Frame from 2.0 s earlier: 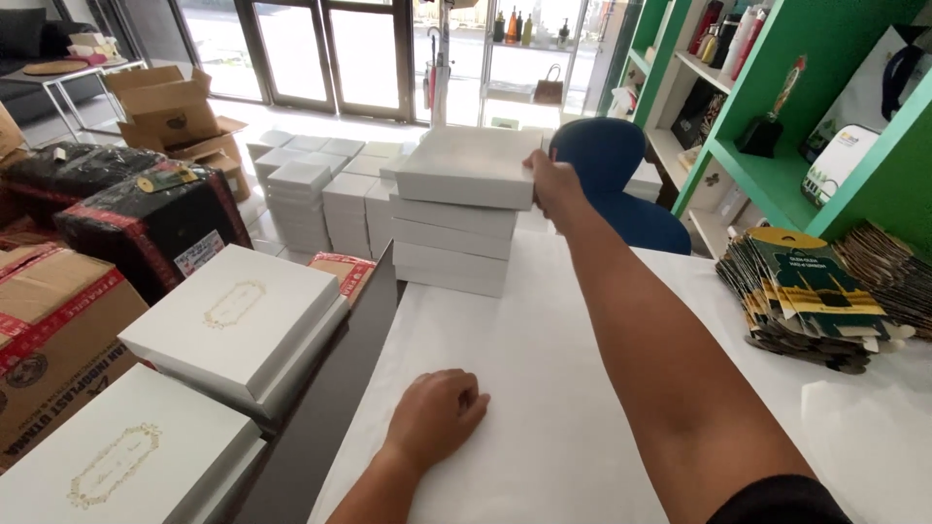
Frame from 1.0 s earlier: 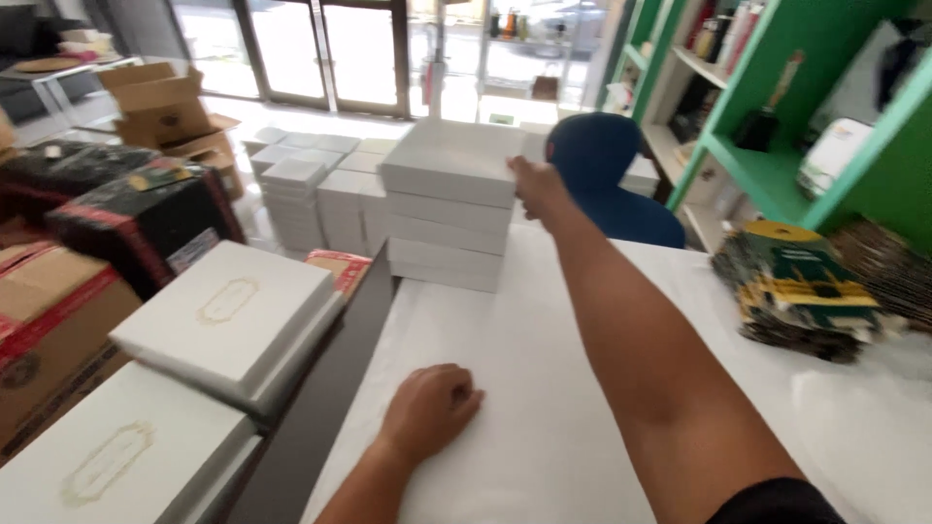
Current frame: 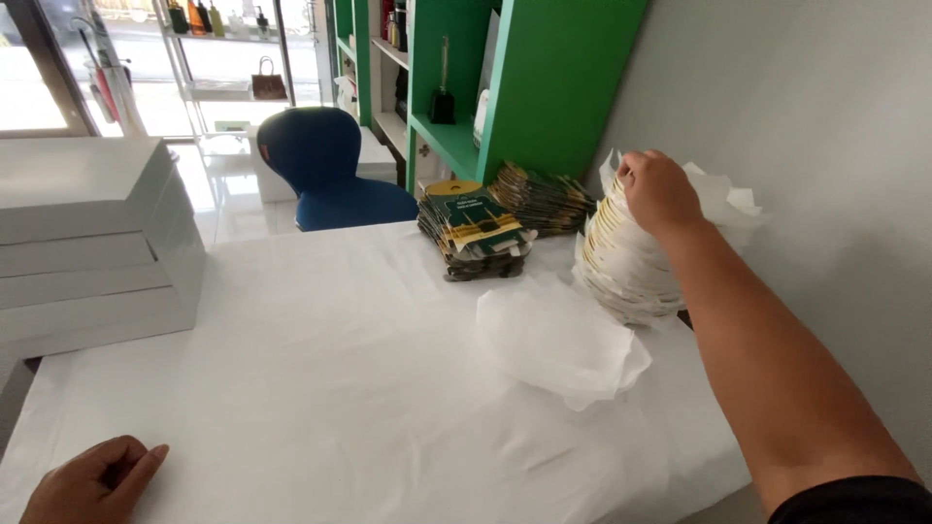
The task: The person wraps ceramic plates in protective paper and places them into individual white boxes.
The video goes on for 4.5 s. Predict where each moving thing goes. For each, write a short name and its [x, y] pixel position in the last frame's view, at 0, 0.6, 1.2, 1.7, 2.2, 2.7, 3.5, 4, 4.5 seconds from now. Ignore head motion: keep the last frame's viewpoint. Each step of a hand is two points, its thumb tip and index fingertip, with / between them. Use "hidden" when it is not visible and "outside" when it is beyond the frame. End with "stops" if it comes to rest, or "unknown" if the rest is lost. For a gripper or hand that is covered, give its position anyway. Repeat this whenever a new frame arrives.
white plate with yellow rim: hidden hidden hidden hidden [665, 105] [530, 142] [345, 475] [340, 474] [350, 467]
white plate with yellow rim: hidden hidden hidden hidden [660, 111] [528, 146] hidden hidden hidden
white protective paper sheet: hidden hidden hidden hidden [681, 100] [529, 139] outside outside outside
left hand: [160, 450]/[133, 488] [156, 455]/[129, 493] [158, 449]/[133, 490] [159, 450]/[138, 488] [165, 446]/[141, 487] [168, 449]/[143, 484] [161, 454]/[129, 497] [233, 439]/[188, 476] [279, 425]/[266, 439]
right hand: [635, 173]/[627, 184] [627, 190]/[623, 201] [641, 194]/[638, 191] [640, 175]/[641, 176] [711, 79]/[712, 78] [591, 175]/[598, 187] outside [371, 467]/[359, 452] [374, 409]/[394, 390]

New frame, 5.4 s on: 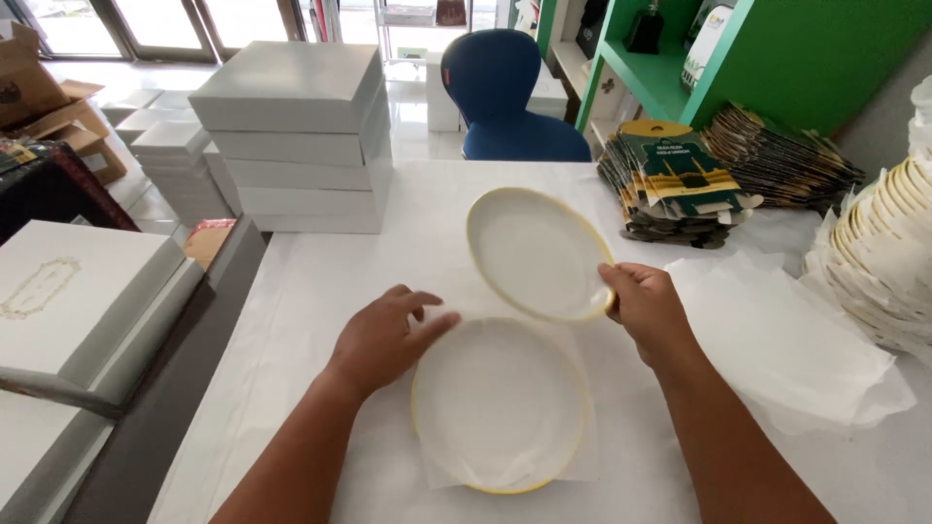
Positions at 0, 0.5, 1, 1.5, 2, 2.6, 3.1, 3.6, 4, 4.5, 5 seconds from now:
white plate with yellow rim: [540, 255] [556, 258] [551, 256] [551, 256] [551, 256] [551, 256] [551, 256] [551, 256] [551, 256] [563, 249] [521, 328]
white protective paper sheet: [504, 400] [493, 395] [484, 388] [497, 301] [503, 405] [501, 406] [499, 396] [500, 398] [499, 399] [500, 397] [499, 439]
left hand: [454, 313]/[437, 307] [428, 323]/[425, 328] [413, 316]/[415, 329] [395, 288]/[393, 289] [415, 449]/[427, 424] [442, 357]/[425, 332] [437, 367]/[418, 332] [429, 358]/[414, 340] [416, 353]/[409, 367] [414, 337]/[412, 363] [412, 337]/[414, 366]
right hand: [604, 270]/[595, 287] [607, 277]/[603, 299] [547, 324]/[560, 338] [610, 303]/[607, 298] [585, 382]/[579, 401] [527, 341]/[534, 324] [546, 320]/[554, 307] [557, 333]/[561, 327] [568, 293]/[592, 310] [617, 274]/[623, 266] [592, 300]/[576, 278]

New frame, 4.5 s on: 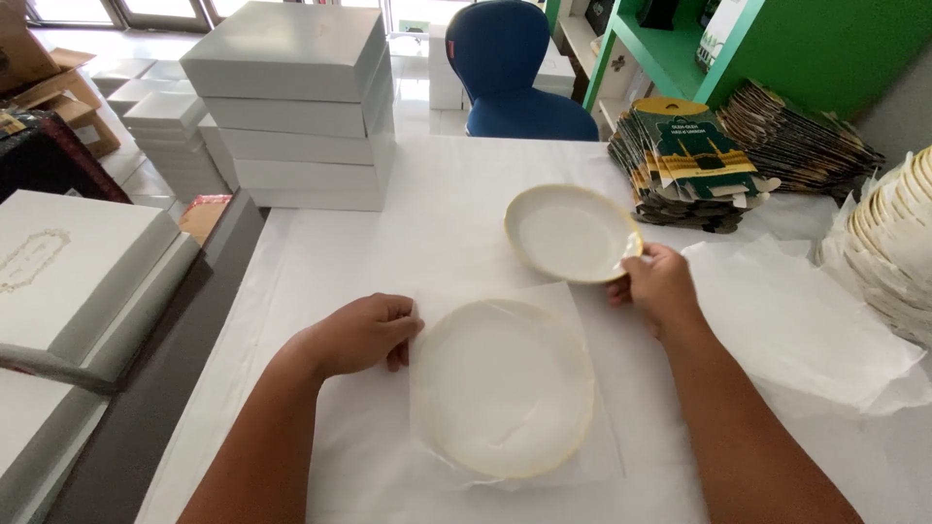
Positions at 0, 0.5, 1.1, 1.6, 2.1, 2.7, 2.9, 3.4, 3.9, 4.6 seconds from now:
white plate with yellow rim: [574, 233] [532, 315] [507, 372] stops
white protective paper sheet: [507, 386] [506, 428] [467, 466] [581, 456] [583, 444] [444, 438] [444, 438] hidden hidden hidden
white box with gold ornament: [44, 268] [44, 268] [44, 268] [44, 268] [44, 268] [44, 268] [44, 268] [44, 268] [33, 207] [543, 259]
left hand: [418, 322]/[416, 349] [417, 322]/[418, 351] [420, 323]/[416, 353] [417, 318]/[421, 342] [436, 335]/[434, 338] [408, 285]/[399, 287] [414, 286]/[409, 280] [415, 278]/[414, 274] [413, 272]/[410, 259] [521, 345]/[464, 207]
right hand: [628, 261]/[634, 252] [605, 287]/[587, 264] [573, 327]/[553, 303] [565, 343]/[559, 304] [563, 339]/[560, 340] [486, 301]/[497, 241] [268, 349]/[249, 281] [117, 326]/outside [84, 232]/[69, 142] [502, 306]/[490, 257]

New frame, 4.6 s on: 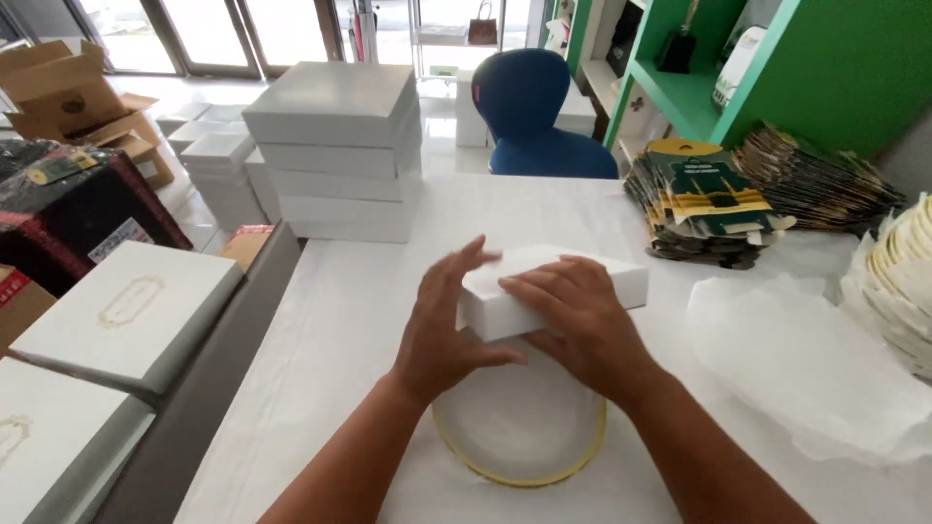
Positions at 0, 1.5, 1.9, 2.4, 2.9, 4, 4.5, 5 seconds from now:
white box with gold ornament: [553, 288] [510, 282] [504, 276] [527, 269] [526, 295] [511, 258] [522, 271] [552, 262]
left hand: [530, 368]/[479, 240] [514, 326]/[483, 268] [507, 317]/[477, 267] [466, 268]/[470, 261] [474, 266]/[484, 278] [425, 235]/[445, 264] [488, 282]/[441, 263] [439, 253]/[448, 241]
right hand: [514, 332]/[503, 285] [547, 331]/[539, 289] [556, 319]/[538, 292] [569, 306]/[583, 259] [581, 273]/[570, 281] [603, 261]/[588, 290] [637, 263]/[597, 265] [665, 255]/[621, 270]

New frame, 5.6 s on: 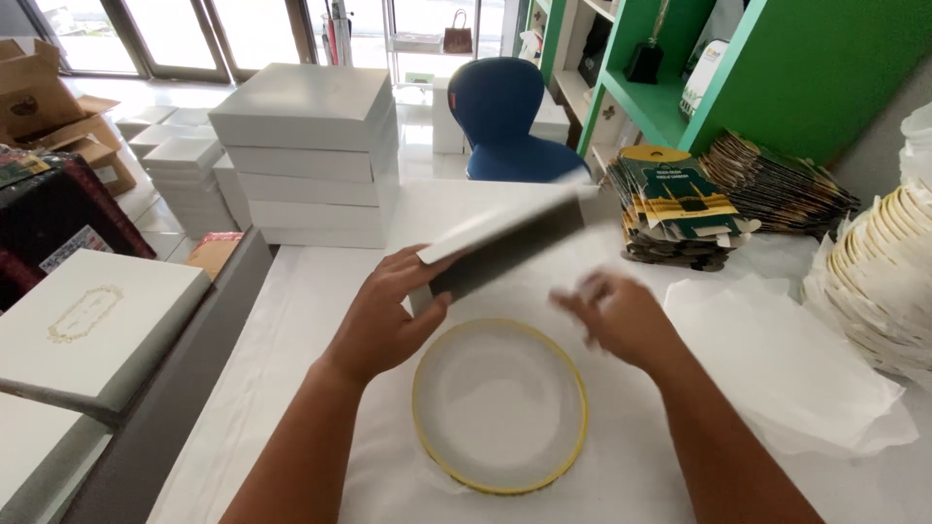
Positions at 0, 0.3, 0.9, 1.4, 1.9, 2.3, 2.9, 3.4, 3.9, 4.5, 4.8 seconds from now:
white plate with yellow rim: [499, 405] [499, 404] [495, 371] [653, 428] [628, 404] [631, 419] [645, 413] hidden hidden [510, 230] [513, 246]
white plate with yellow rim: hidden [499, 410] [497, 377] [648, 432] [622, 406] [627, 422] [639, 413] hidden hidden [511, 237] [511, 254]
white protective paper sheet: hidden [577, 480] [514, 456] outside [684, 485] [664, 465] hidden hidden hidden [462, 230] [476, 248]
white box with gold ornament: [507, 242] [489, 208] [481, 200] [537, 282] [570, 308] [587, 314] [583, 323] [612, 341] [575, 313] [517, 280] [511, 295]
left hand: [447, 293]/[464, 254] [435, 290]/[444, 233] [436, 297]/[445, 229] [490, 351]/[505, 350] [521, 387]/[534, 394] [559, 455]/[585, 432] [602, 473]/[596, 429] [581, 522]/[609, 462] [504, 339]/[495, 326] [485, 311]/[455, 264] [483, 320]/[453, 272]
right hand: [552, 296]/[576, 307] [562, 377]/[546, 357] [561, 384]/[555, 354] [751, 421]/[757, 434] [709, 373]/[713, 406] [703, 383]/[702, 408] [702, 369]/[668, 368] [706, 373]/[681, 375] [739, 348]/[696, 362] [541, 299]/[562, 295] [535, 308]/[554, 309]

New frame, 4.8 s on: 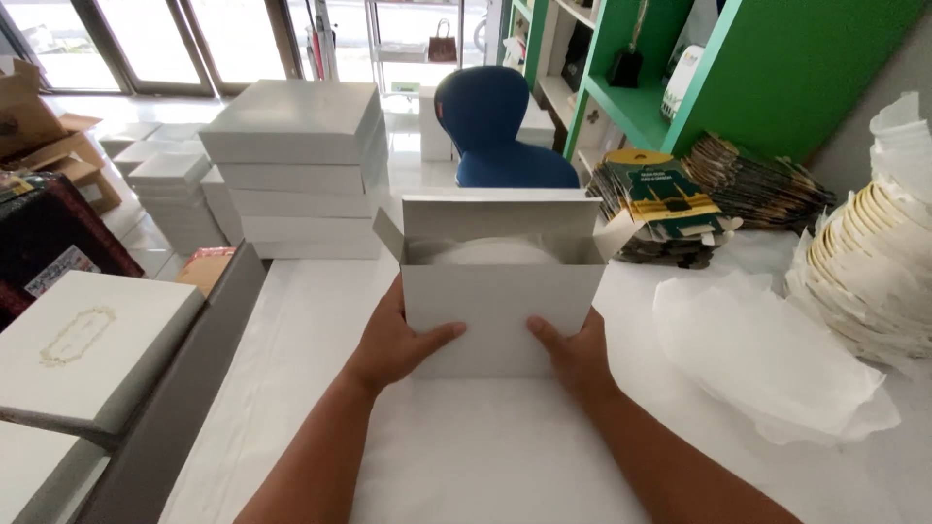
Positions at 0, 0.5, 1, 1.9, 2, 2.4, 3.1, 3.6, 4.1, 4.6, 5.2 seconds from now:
white plate with yellow rim: [498, 250] [500, 274] [502, 300] hidden hidden hidden hidden hidden hidden hidden hidden
white plate with yellow rim: [498, 258] [500, 284] [502, 310] hidden hidden hidden hidden hidden hidden hidden hidden
white protective paper sheet: [463, 253] [482, 274] hidden hidden hidden hidden hidden hidden hidden hidden hidden
white box with gold ornament: [499, 298] [500, 305] [502, 317] [502, 314] [501, 314] [501, 316] [484, 314] [496, 321] [525, 408] [515, 387] [446, 215]
left hand: [472, 324]/[442, 277] [433, 310]/[413, 267] [402, 289]/[407, 261] [401, 278]/[416, 271] [404, 279]/[410, 269] [442, 309]/[426, 278] [465, 299]/[461, 295] [462, 306]/[444, 306] [485, 477]/[476, 440] [457, 513]/[437, 440] [392, 367]/[394, 367]
right hand: [523, 310]/[542, 310] [568, 309]/[590, 262] [613, 286]/[618, 253] [618, 281]/[608, 267] [622, 280]/[610, 267] [598, 293]/[602, 269] [486, 304]/[476, 300] [567, 305]/[604, 302] [653, 394]/[560, 402] [597, 418]/[568, 401] [491, 218]/[492, 225]

